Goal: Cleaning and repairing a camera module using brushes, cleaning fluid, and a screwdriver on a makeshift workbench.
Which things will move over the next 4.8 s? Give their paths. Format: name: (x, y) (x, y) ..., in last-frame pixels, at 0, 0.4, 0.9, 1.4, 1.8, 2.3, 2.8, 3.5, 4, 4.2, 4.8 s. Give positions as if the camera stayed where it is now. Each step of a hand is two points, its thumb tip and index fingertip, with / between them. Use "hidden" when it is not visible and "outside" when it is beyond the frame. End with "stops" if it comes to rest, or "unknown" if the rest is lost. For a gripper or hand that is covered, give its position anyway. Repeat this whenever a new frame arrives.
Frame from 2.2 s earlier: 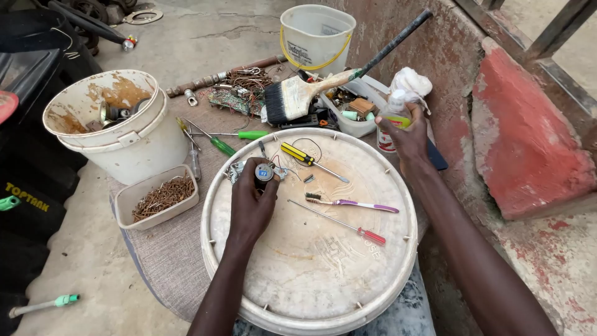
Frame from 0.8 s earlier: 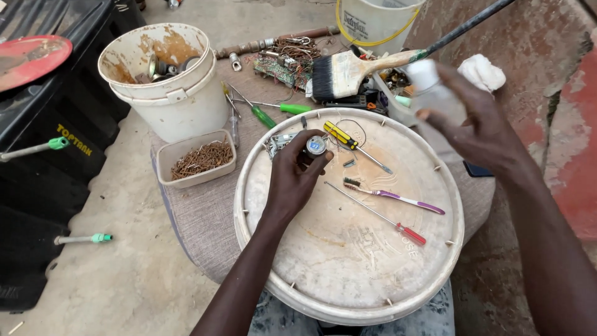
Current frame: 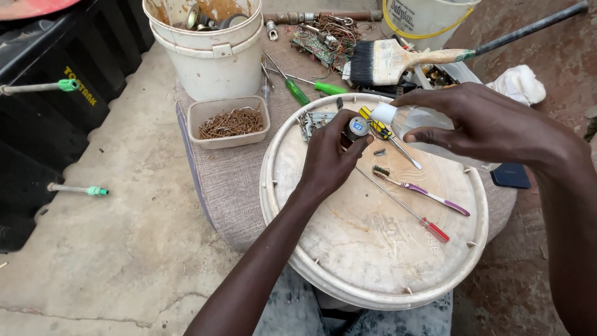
clear plastic bottle with white cap: (427, 129) (425, 129) (430, 128) (433, 124) (431, 125) (431, 120) (415, 124) (421, 131) (425, 135) (482, 114) (498, 117)
left hand: (371, 137)/(362, 125) (373, 137)/(363, 124) (376, 136)/(367, 122) (375, 135)/(368, 122) (377, 134)/(368, 122) (375, 132)/(367, 122) (376, 134)/(372, 118) (374, 135)/(368, 120) (374, 133)/(366, 120) (371, 134)/(363, 124) (375, 132)/(364, 126)
right hand: (412, 141)/(391, 104) (408, 139)/(390, 104) (412, 137)/(392, 100) (413, 134)/(395, 96) (414, 136)/(395, 98) (414, 136)/(399, 97) (400, 135)/(380, 101) (404, 142)/(386, 109) (409, 150)/(392, 113) (468, 114)/(472, 73) (492, 108)/(516, 88)

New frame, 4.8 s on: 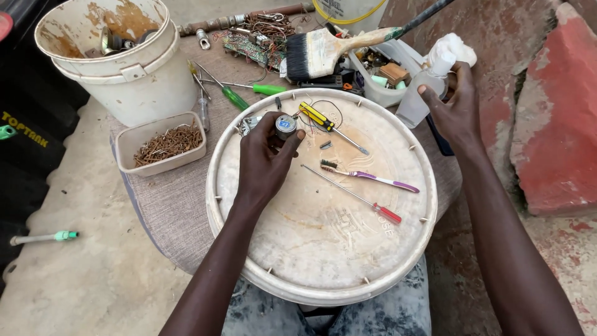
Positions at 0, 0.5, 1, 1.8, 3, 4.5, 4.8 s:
small round metal motor with wires: (285, 125) (286, 127) (286, 128) (281, 125) (288, 128) (269, 126) (270, 129)
purple and white toothbrush: (369, 176) (369, 176) (352, 149) (315, 145) (318, 151) (312, 162) (306, 163)
left hand: (303, 131)/(294, 127) (301, 134)/(293, 126) (298, 135)/(294, 117) (295, 135)/(294, 113) (298, 139)/(297, 126) (257, 114)/(283, 120) (255, 113)/(290, 120)
right hand: (419, 84)/(437, 61) (389, 177)/(391, 158) (374, 166)/(365, 160) (335, 169)/(330, 170) (336, 174)/(333, 177) (334, 192)/(333, 195) (326, 189)/(325, 192)

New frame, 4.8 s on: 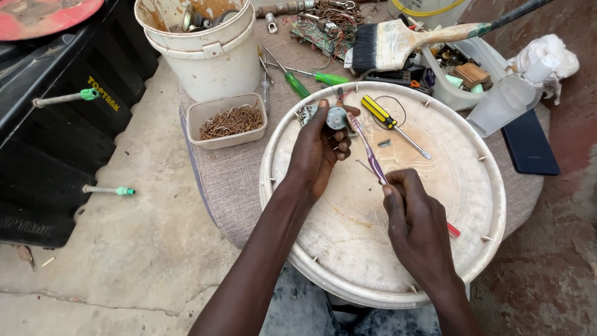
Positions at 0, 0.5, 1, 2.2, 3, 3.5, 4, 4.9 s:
purple and white toothbrush: (372, 159) (354, 156) (352, 147) (352, 147) (350, 148) (374, 165) (354, 162) (374, 167)
left hand: (324, 100)/(357, 112) (318, 102)/(347, 123) (320, 103)/(341, 132) (332, 109)/(348, 105) (333, 111)/(341, 106) (317, 106)/(335, 114) (315, 108)/(332, 112) (313, 108)/(334, 117)
right hand: (389, 188)/(385, 191) (367, 187)/(358, 175) (358, 176)/(357, 166) (353, 176)/(340, 172) (351, 176)/(336, 167) (383, 193)/(378, 181) (362, 188)/(359, 170) (386, 190)/(380, 173)

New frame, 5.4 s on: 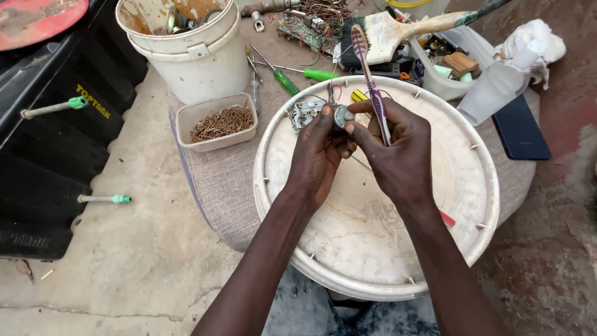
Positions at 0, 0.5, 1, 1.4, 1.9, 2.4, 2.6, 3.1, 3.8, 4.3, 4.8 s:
small round metal motor with wires: (341, 117) (346, 119) (347, 118) (344, 118) (344, 119) (339, 120) (346, 122) (342, 120) (337, 122) (325, 121) (326, 129)
purple and white toothbrush: (373, 91) (371, 96) (374, 95) (369, 96) (372, 95) (383, 113) (378, 98) (385, 91) (392, 127) (347, 147) (360, 151)
left hand: (327, 108)/(350, 115) (333, 112)/(353, 109) (337, 110)/(356, 110) (335, 111)/(354, 111) (334, 108)/(353, 113) (325, 108)/(343, 125) (336, 110)/(349, 124) (334, 108)/(345, 121) (322, 111)/(344, 129) (310, 112)/(329, 136) (315, 110)/(328, 135)
right hand: (345, 126)/(349, 104) (349, 123)/(349, 109) (357, 123)/(357, 111) (357, 124)/(356, 112) (353, 121)/(353, 108) (361, 131)/(365, 119) (352, 127)/(356, 112) (357, 122)/(362, 106) (371, 132)/(385, 174) (355, 154)/(341, 174) (371, 156)/(364, 175)

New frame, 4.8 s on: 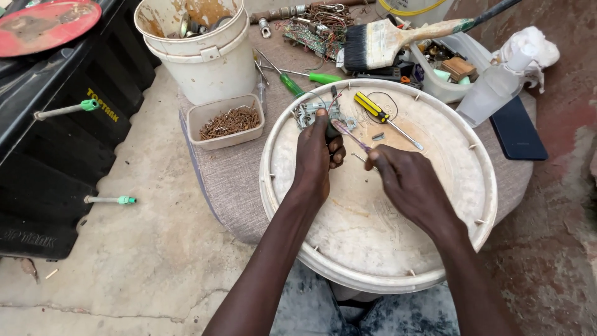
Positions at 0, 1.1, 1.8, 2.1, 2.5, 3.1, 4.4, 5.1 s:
small round metal motor with wires: (332, 127) (331, 126) (329, 132) (332, 122) (346, 121) (341, 122) (369, 120) (418, 83)
purple and white toothbrush: (365, 147) (365, 157) (359, 148) (408, 141) (416, 142) (392, 149) (469, 93) (441, 58)
left hand: (322, 110)/(334, 134) (322, 111)/(329, 130) (320, 110)/(330, 130) (327, 110)/(333, 120) (359, 128)/(347, 111) (350, 132)/(340, 106) (375, 131)/(373, 109) (411, 95)/(419, 60)
right hand: (375, 152)/(369, 171) (375, 161)/(374, 180) (364, 149)/(363, 167) (414, 151)/(407, 165) (423, 153)/(414, 159) (397, 159)/(397, 154) (436, 116)/(443, 123) (422, 90)/(421, 78)

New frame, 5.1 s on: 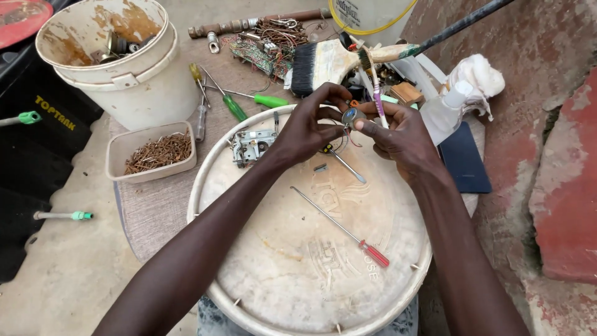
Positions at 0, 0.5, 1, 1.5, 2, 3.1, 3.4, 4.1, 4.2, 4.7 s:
small round metal motor with wires: (352, 118) (373, 135) (367, 138) stops
purple and white toothbrush: (376, 91) (360, 117) (392, 122) (365, 172) stops
red-handled screwdriver: (347, 232) (347, 232) (347, 232) (347, 232) (347, 232) (337, 218) (340, 219) (358, 193) stops
left hand: (346, 131)/(351, 95) (294, 101)/(301, 59) (287, 95)/(286, 77) (281, 95)/(278, 87) (238, 76)/(243, 71) (275, 173)/(271, 146) (293, 195)/(293, 181) (292, 195)/(295, 188) (290, 193)/(294, 184) (267, 170)/(246, 120)
right hand: (356, 125)/(359, 111) (366, 144)/(368, 131) (387, 148)/(394, 135) (382, 182)/(385, 176) (378, 177)/(383, 171) (344, 223)/(347, 223) (343, 223)/(348, 224) (363, 199)/(366, 203) (365, 198)/(369, 204) (361, 194)/(361, 185)

